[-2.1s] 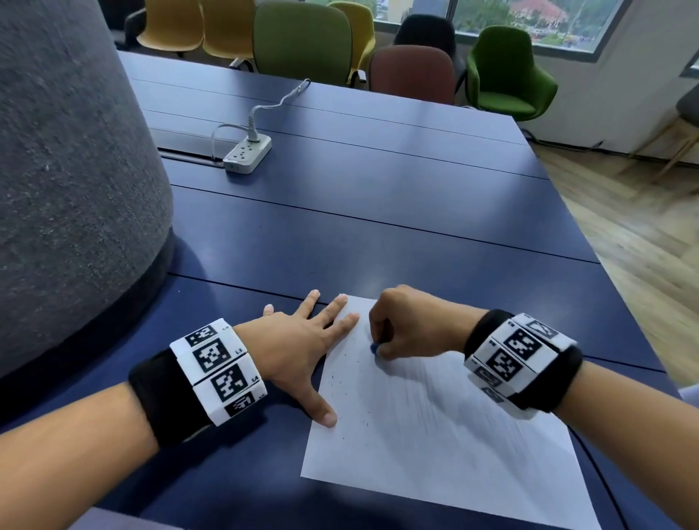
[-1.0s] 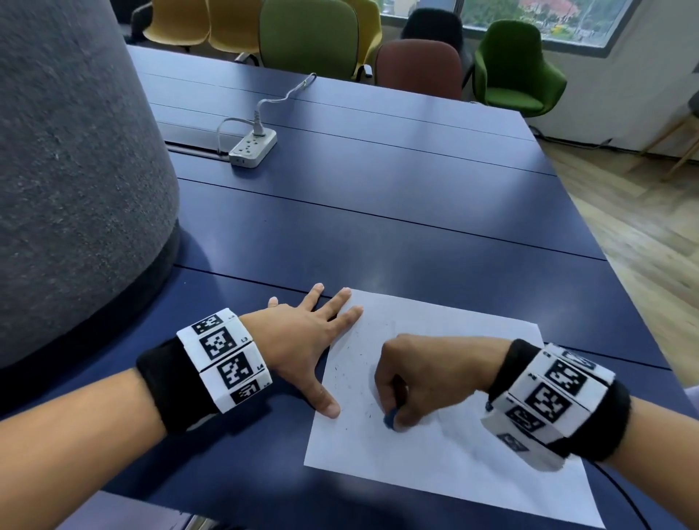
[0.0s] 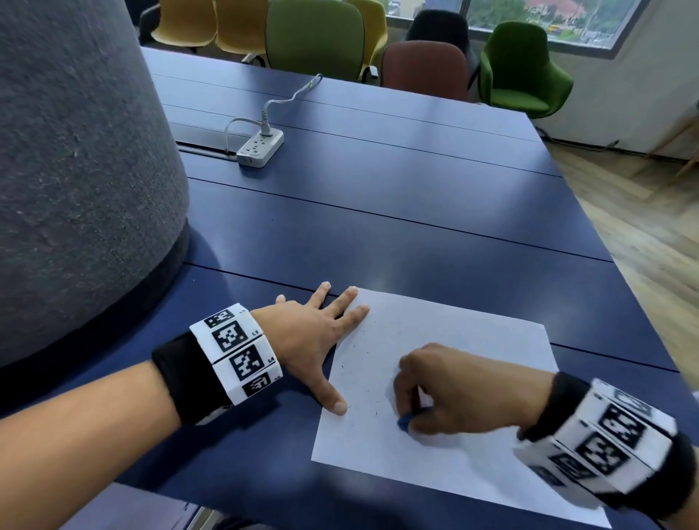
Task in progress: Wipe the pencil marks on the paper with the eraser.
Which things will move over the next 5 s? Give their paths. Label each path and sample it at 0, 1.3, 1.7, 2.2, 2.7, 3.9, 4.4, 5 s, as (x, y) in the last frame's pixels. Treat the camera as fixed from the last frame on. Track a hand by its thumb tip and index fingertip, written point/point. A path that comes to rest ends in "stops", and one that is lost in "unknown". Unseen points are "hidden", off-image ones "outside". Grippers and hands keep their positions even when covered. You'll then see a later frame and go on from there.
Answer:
small blue eraser: (405, 421) (488, 422) (491, 424) (493, 424) (488, 421) (420, 321) (415, 317) (415, 333)
left hand: (339, 417)/(363, 307) (403, 501)/(399, 418) (396, 489)/(382, 418) (463, 399)/(464, 329) (432, 391)/(408, 316) (383, 382)/(397, 310) (376, 394)/(406, 299) (375, 393)/(407, 298)
right hand: (408, 423)/(410, 421) (470, 426)/(489, 426) (473, 428)/(490, 428) (473, 426)/(496, 429) (472, 421)/(489, 423) (418, 323)/(427, 322) (410, 321)/(424, 320) (416, 333)/(412, 333)

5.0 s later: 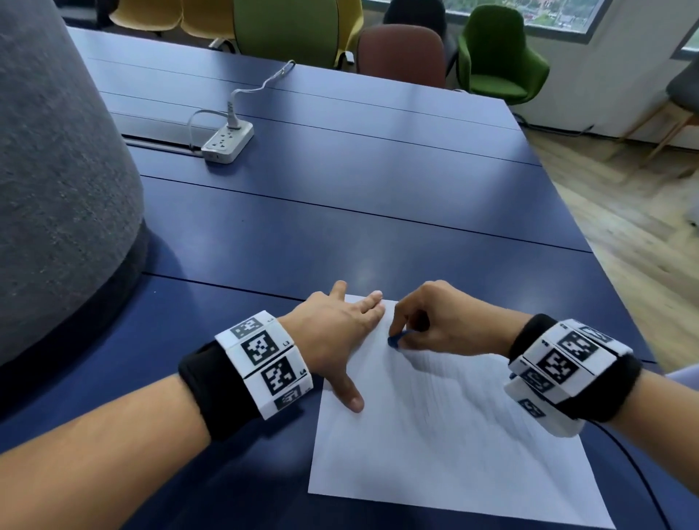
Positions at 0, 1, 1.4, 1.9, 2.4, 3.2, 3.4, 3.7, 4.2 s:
small blue eraser: (395, 340) (398, 365) (396, 348) (402, 391) (398, 344) (399, 380) (402, 358) (399, 379) (402, 424)
left hand: (355, 406)/(386, 301) (356, 407)/(388, 304) (355, 407)/(390, 308) (356, 408)/(395, 311) (357, 408)/(400, 315) (352, 410)/(385, 307) stops
right hand: (396, 340)/(392, 340) (398, 363)/(395, 363) (400, 350)/(395, 349) (405, 388)/(400, 392) (400, 348)/(396, 345) (399, 381)/(397, 379) (404, 361)/(400, 358) (404, 381)/(399, 379) (407, 424)/(397, 421)

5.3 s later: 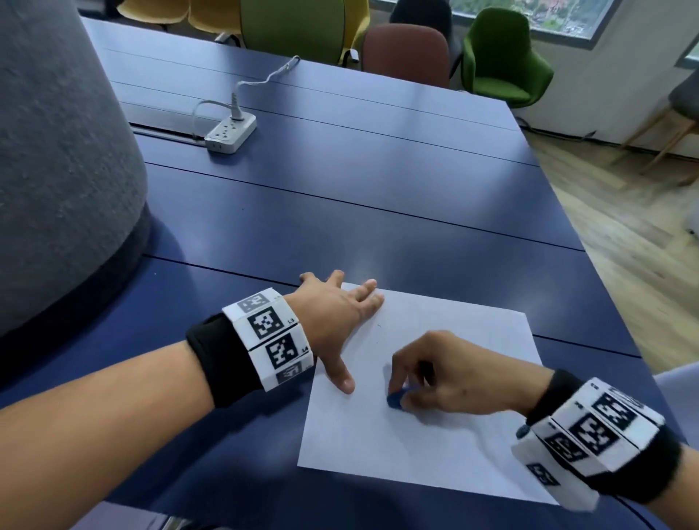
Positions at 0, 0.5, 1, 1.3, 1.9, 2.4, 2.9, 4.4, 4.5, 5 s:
small blue eraser: (396, 399) (396, 342) (400, 334) (403, 332) (402, 332) (404, 374) (403, 383) (404, 324) (403, 330) (408, 334)
right hand: (402, 399)/(394, 398) (397, 343)/(395, 340) (401, 336)/(400, 336) (400, 335)/(403, 334) (400, 335)/(403, 334) (406, 375)/(401, 373) (406, 385)/(402, 383) (403, 327)/(400, 324) (404, 333)/(401, 332) (406, 336)/(407, 333)

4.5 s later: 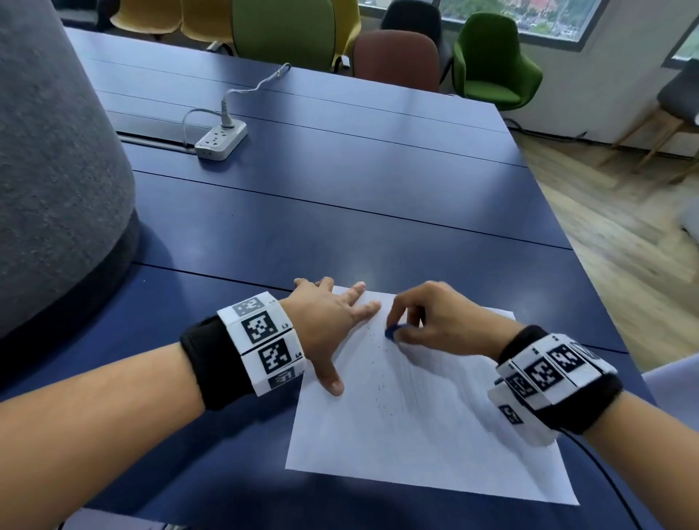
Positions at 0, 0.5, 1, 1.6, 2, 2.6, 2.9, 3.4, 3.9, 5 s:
small blue eraser: (392, 332) (397, 337) (402, 342) (402, 333) (404, 371) (402, 374) (406, 386) (404, 363) (404, 396) (419, 419)
right hand: (394, 335)/(390, 335) (395, 338)/(396, 335) (400, 344)/(396, 342) (402, 337)/(400, 334) (403, 370)/(397, 367) (402, 373)/(396, 372) (409, 385)/(398, 385) (404, 368)/(397, 366) (408, 394)/(396, 394) (419, 417)/(413, 414)

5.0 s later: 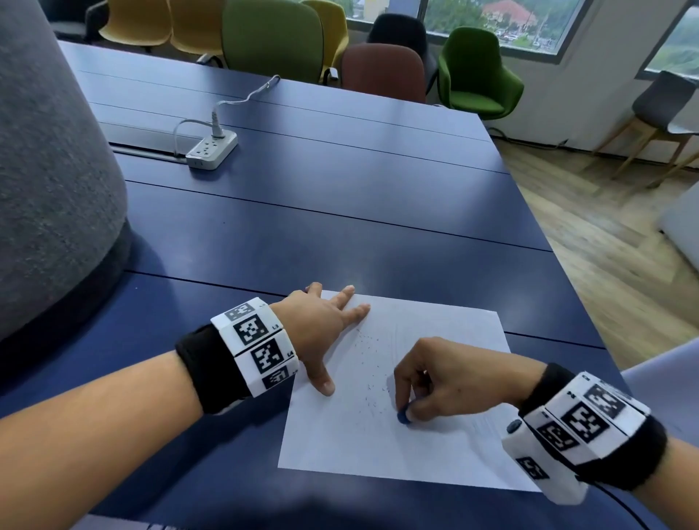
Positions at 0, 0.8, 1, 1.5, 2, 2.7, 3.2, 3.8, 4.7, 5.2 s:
small blue eraser: (405, 414) (395, 343) (394, 349) (396, 326) (398, 328) (399, 348) (400, 369) (406, 394) (421, 422) (422, 433)
right hand: (405, 412)/(400, 410) (398, 342)/(401, 338) (395, 345)/(399, 345) (397, 327)/(399, 327) (400, 327)/(403, 329) (402, 345)/(403, 348) (403, 359)/(401, 363) (406, 382)/(403, 388) (421, 406)/(414, 416) (426, 419)/(420, 428)

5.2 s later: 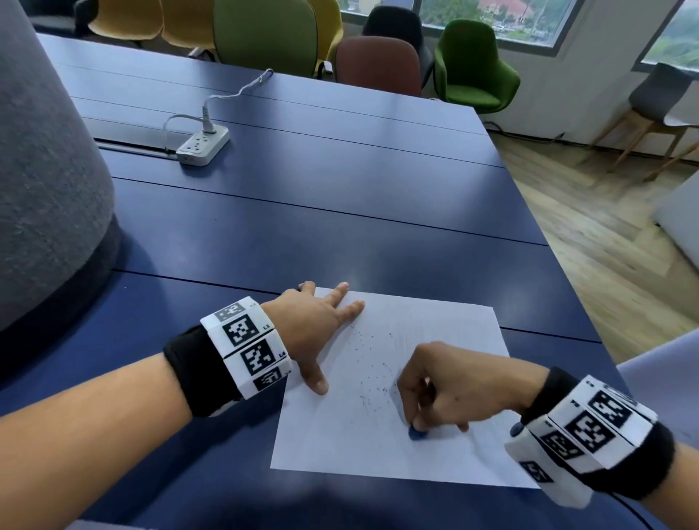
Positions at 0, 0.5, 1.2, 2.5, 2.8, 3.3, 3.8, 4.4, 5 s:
small blue eraser: (417, 432) (403, 357) (401, 349) (498, 439) (502, 446) (510, 449) stops
left hand: (316, 392)/(362, 300) (317, 391)/(362, 300) (319, 389)/(363, 299) (308, 394)/(336, 302) (412, 500)/(398, 370) (415, 474)/(381, 412) (371, 481)/(333, 418) (473, 434)/(468, 359) (440, 405)/(424, 336)
right hand: (422, 417)/(416, 427) (408, 346)/(405, 352) (407, 341)/(403, 347) (490, 438)/(472, 400) (494, 442)/(475, 392) (501, 444)/(480, 387) (503, 450)/(492, 419) (500, 450)/(482, 422) (502, 454)/(492, 448)

